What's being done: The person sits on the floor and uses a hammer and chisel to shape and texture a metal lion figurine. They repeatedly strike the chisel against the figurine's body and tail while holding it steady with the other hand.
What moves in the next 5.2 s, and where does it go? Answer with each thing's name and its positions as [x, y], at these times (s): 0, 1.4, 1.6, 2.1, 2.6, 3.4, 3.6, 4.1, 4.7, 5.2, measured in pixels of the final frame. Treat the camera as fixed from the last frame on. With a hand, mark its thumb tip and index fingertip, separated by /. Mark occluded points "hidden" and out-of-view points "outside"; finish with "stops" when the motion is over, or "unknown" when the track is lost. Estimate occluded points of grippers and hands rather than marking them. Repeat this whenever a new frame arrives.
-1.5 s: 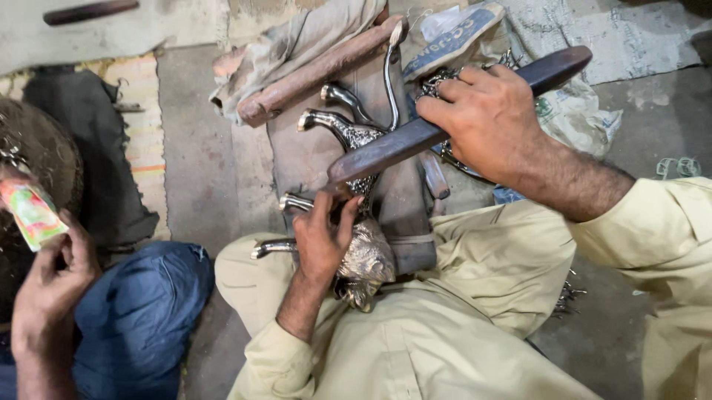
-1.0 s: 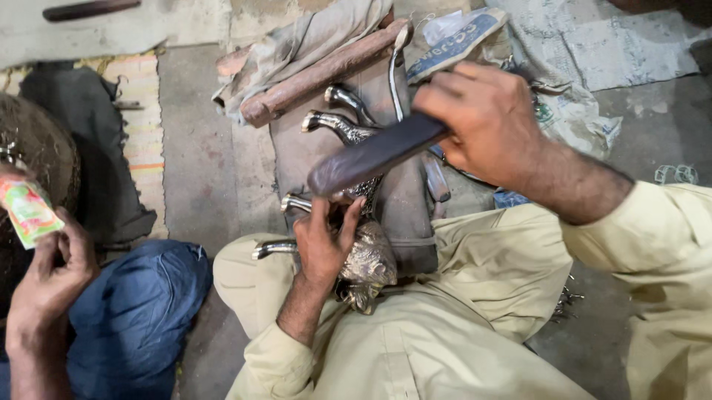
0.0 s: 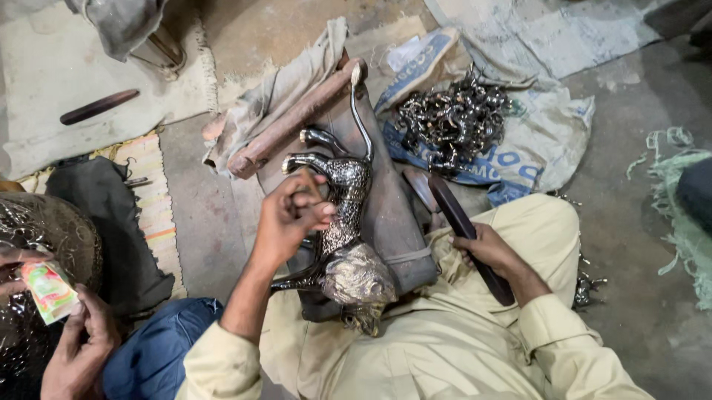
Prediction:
dark wooden striking stick: [471, 239] [450, 224] [462, 222] [446, 226] [445, 230] [426, 205] [437, 176] [447, 172] [443, 164] [444, 188]
small chisel with orange-brown handle: [315, 191] [375, 213] [375, 214] [377, 212] [342, 180] [350, 207] stops
left hand: [329, 208]/[323, 180] [373, 226]/[382, 201] [375, 228]/[384, 203] [373, 228]/[386, 203] [352, 196]/[348, 177] [354, 218]/[347, 191] [353, 214]/[345, 191] [350, 218]/[347, 194] [354, 219]/[351, 194] [355, 221]/[353, 195]
right hand: [452, 242]/[453, 242] [446, 239]/[457, 214] [445, 238]/[458, 221] [450, 248]/[455, 221] [441, 255]/[445, 234] [421, 221]/[430, 206] [427, 197]/[433, 172] [447, 183]/[434, 156] [443, 185]/[443, 162] [445, 193]/[444, 171]

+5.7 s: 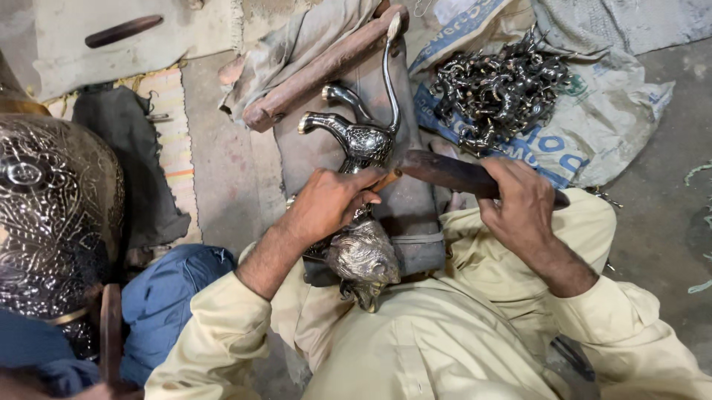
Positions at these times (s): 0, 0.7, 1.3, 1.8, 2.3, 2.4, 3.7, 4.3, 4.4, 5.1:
dark wooden striking stick: [481, 181] [459, 194] [470, 147] [467, 116] [460, 140] [472, 152] [458, 157] [457, 181] [450, 180] [462, 140]
small chisel with orange-brown handle: [378, 186] [342, 176] [363, 182] [364, 181] [366, 184] [367, 183] [360, 192] [348, 174] [362, 177] [361, 177]
left hand: [376, 200]/[381, 173] [353, 187]/[344, 154] [369, 194]/[361, 169] [370, 193]/[358, 167] [371, 197]/[366, 168] [372, 197]/[366, 169] [363, 199]/[357, 179] [359, 181]/[345, 158] [370, 184]/[360, 161] [364, 185]/[359, 163]
right hand: [478, 188]/[482, 166] [455, 217]/[457, 191] [469, 165]/[460, 131] [463, 150]/[471, 126] [462, 155]/[473, 133] [465, 159]/[470, 136] [456, 166]/[463, 139] [450, 200]/[457, 177] [446, 200]/[456, 178] [465, 154]/[456, 127]

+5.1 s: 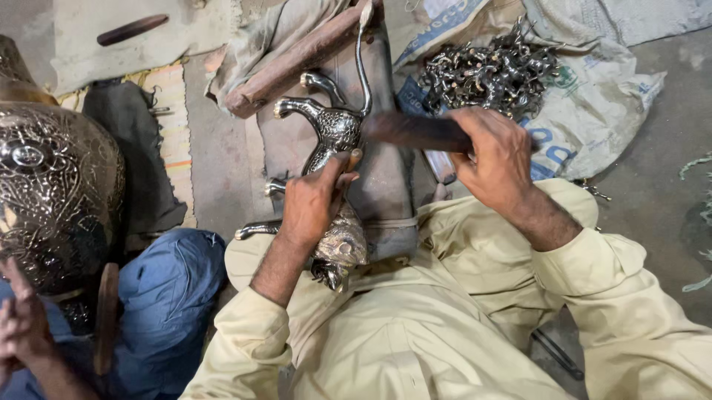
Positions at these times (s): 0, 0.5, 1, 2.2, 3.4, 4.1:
dark wooden striking stick: [451, 134] [442, 132] [450, 134] [436, 150] [440, 108] [436, 100]
small chisel with orange-brown handle: [349, 169] [345, 167] [345, 168] [316, 156] [335, 164] [335, 167]
left hand: [352, 178]/[347, 155] [348, 175]/[344, 154] [348, 179]/[341, 157] [334, 163]/[317, 143] [336, 165]/[327, 150] [337, 163]/[330, 149]
right hand: [454, 149]/[443, 121] [443, 142]/[447, 116] [450, 142]/[437, 117] [432, 172]/[442, 150] [440, 128]/[433, 96] [438, 122]/[432, 94]

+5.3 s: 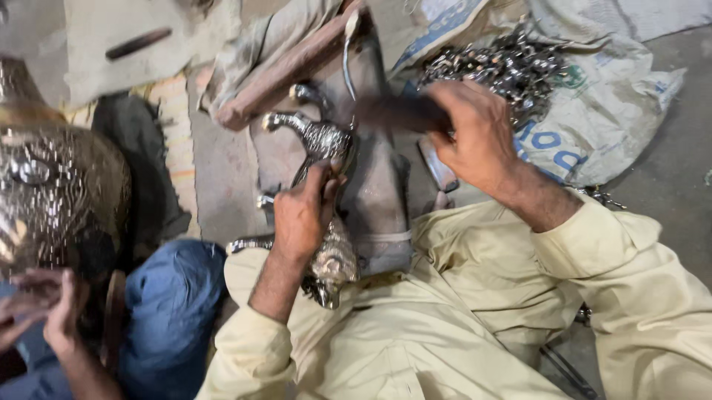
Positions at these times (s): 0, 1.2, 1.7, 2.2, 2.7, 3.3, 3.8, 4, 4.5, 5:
dark wooden striking stick: [432, 114] [442, 126] [441, 118] [434, 128] [445, 126] [482, 188] [488, 195] [483, 187] [442, 116] [457, 123]
small chisel with orange-brown handle: [334, 178] [344, 168] [345, 167] [345, 167] [344, 162] [249, 186] [323, 159] [344, 161] stops
left hand: [335, 178]/[331, 164] [347, 180]/[337, 163] [347, 183]/[337, 169] [348, 181]/[340, 163] [346, 179]/[340, 157] [254, 186]/[243, 173] [336, 172]/[325, 149] [354, 171]/[340, 148] stops
right hand: [430, 127]/[428, 97] [434, 127]/[437, 101] [432, 124]/[439, 96] [442, 133]/[447, 104] [441, 133]/[438, 107] [461, 200]/[467, 191] [473, 198]/[470, 190] [469, 202]/[466, 180] [451, 138]/[432, 103] [455, 132]/[447, 101]

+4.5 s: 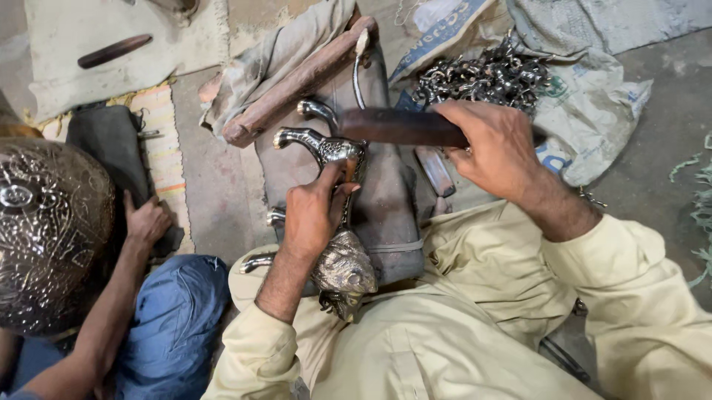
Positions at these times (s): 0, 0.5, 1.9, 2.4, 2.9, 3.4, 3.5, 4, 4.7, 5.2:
dark wooden striking stick: [443, 130] [457, 137] [443, 199] [452, 185] [454, 191] [461, 182] [456, 194] [449, 202] [465, 180] [452, 194]
small chisel with orange-brown handle: [349, 174] [350, 171] [353, 170] [375, 176] [377, 179] [374, 182] stops
left hand: [357, 183]/[345, 161] [354, 184]/[346, 162] [359, 189]/[351, 157] [374, 192]/[380, 162] [372, 194]/[377, 166] [372, 196]/[377, 171] [372, 194]/[378, 168] [372, 200]/[376, 173] stops
right hand: [452, 150]/[434, 118] [455, 145]/[448, 116] [432, 224]/[431, 208] [438, 200]/[450, 184] [452, 201]/[458, 170] [453, 202]/[467, 174] [454, 201]/[470, 172] [440, 221]/[445, 200] [449, 203]/[462, 182] [442, 203]/[455, 183]

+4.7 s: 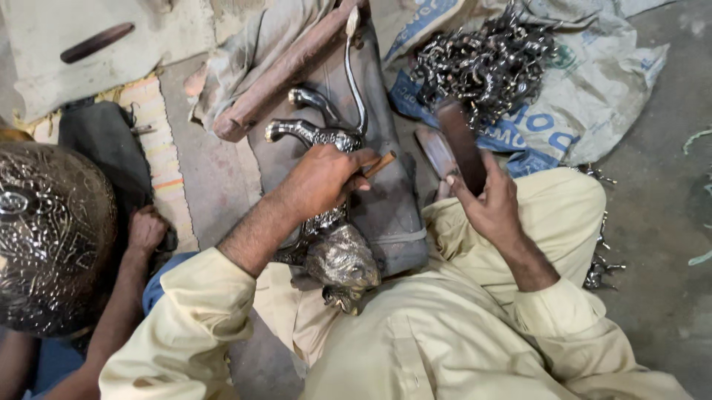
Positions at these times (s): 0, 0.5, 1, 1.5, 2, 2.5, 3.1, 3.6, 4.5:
dark wooden striking stick: [467, 161] [453, 177] [456, 179] [450, 191] [448, 193] [456, 187] [450, 194] [454, 196] [452, 201]
small chisel with orange-brown handle: [370, 170] [373, 172] [374, 171] [377, 176] [375, 181] [376, 178] [376, 178] [373, 178] [379, 185]
left hand: [370, 186]/[375, 158] [372, 187]/[377, 159] [370, 188]/[377, 161] [372, 195]/[380, 167] [370, 194]/[381, 166] [373, 194]/[384, 168] [367, 196]/[380, 172] [369, 196]/[377, 169] [373, 203]/[389, 176]
right hand: [450, 186]/[463, 163] [442, 186]/[456, 165] [451, 194]/[460, 172] [439, 215]/[448, 192] [443, 199]/[457, 174] [445, 205]/[458, 187] [446, 210]/[456, 190] [439, 219]/[446, 199] [445, 220]/[457, 199]

